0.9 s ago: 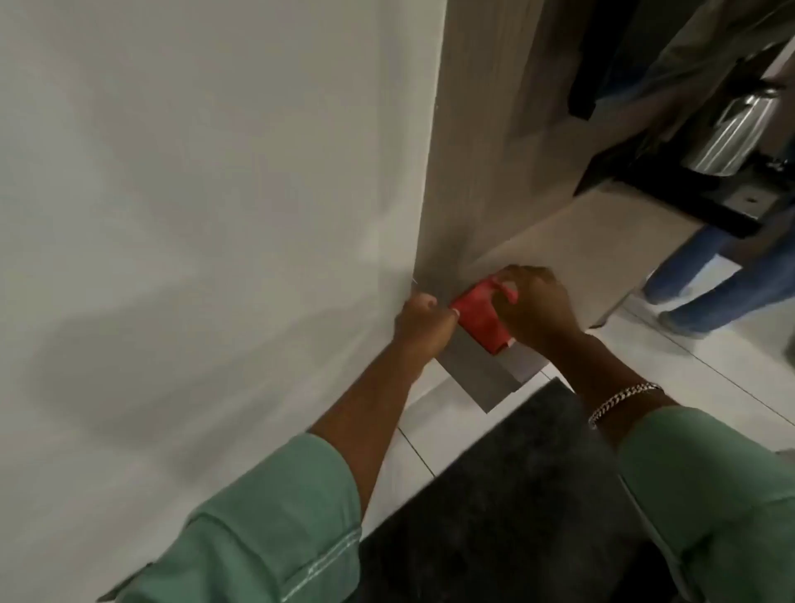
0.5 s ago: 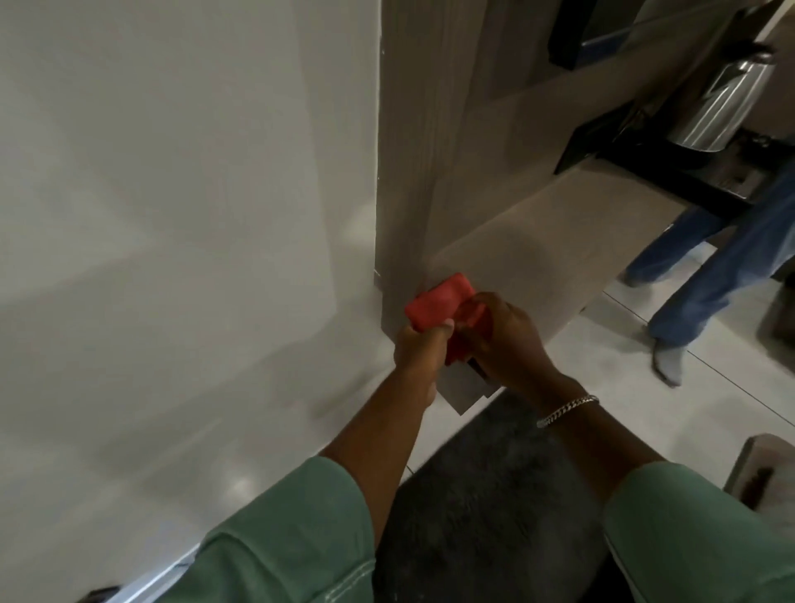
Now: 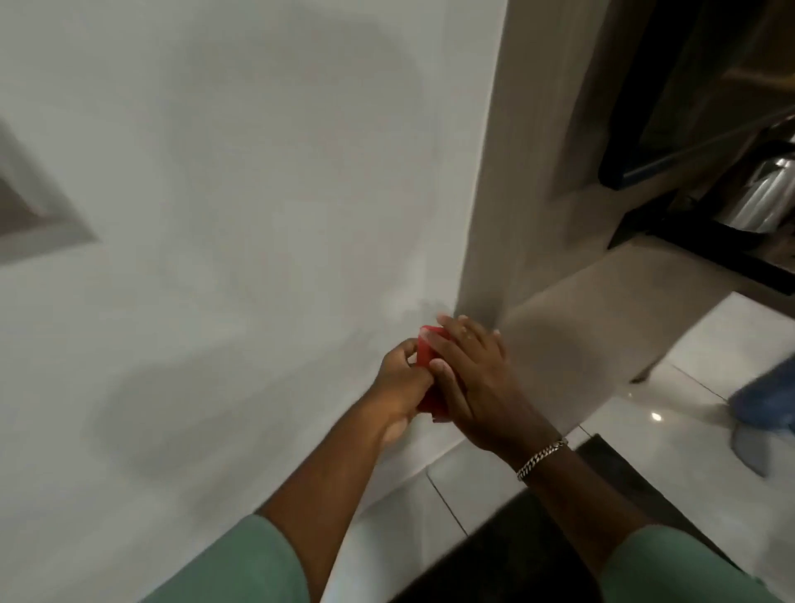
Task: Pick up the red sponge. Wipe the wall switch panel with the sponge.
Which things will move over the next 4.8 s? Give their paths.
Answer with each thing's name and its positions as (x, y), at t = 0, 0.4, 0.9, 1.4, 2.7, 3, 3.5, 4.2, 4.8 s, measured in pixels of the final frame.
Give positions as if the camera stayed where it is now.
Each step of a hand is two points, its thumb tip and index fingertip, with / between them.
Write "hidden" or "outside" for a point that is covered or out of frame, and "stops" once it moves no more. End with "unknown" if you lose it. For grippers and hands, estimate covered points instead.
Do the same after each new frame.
red sponge cloth: (432, 370) (75, 352) hidden hidden hidden hidden outside hidden hidden
left hand: (429, 365)/(442, 347) outside/(60, 325) unknown
right hand: (429, 361)/(420, 329) (53, 410)/(7, 278) unknown

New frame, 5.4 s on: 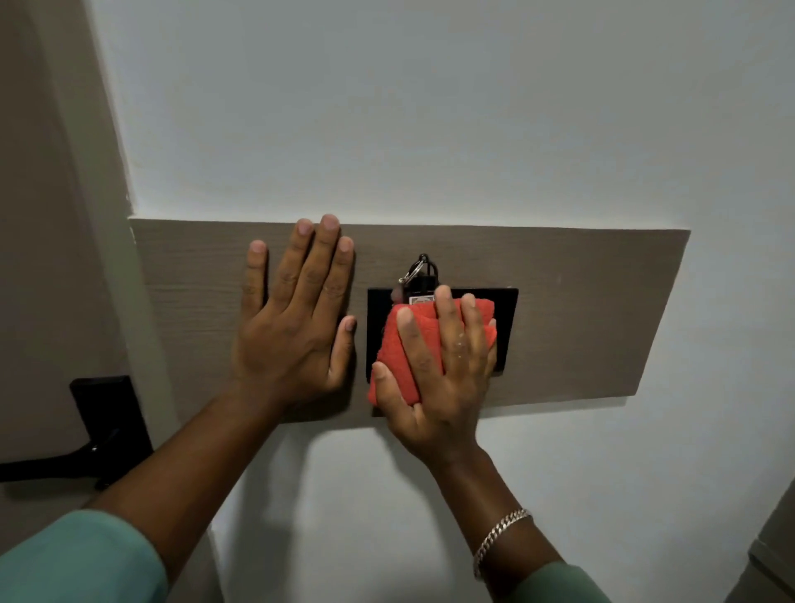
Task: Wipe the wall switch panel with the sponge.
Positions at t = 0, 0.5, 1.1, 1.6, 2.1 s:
red sponge cloth: (426, 351) (470, 356) (500, 331) (496, 392) (725, 532)
left hand: (348, 309)/(338, 232) (351, 309)/(340, 232) (352, 304)/(338, 227) (525, 406)/(504, 384) (737, 498)/(711, 486)
right hand: (386, 358)/(414, 304) (428, 379)/(442, 329) (492, 323)/(522, 284) (478, 407)/(509, 343) (743, 522)/(734, 520)

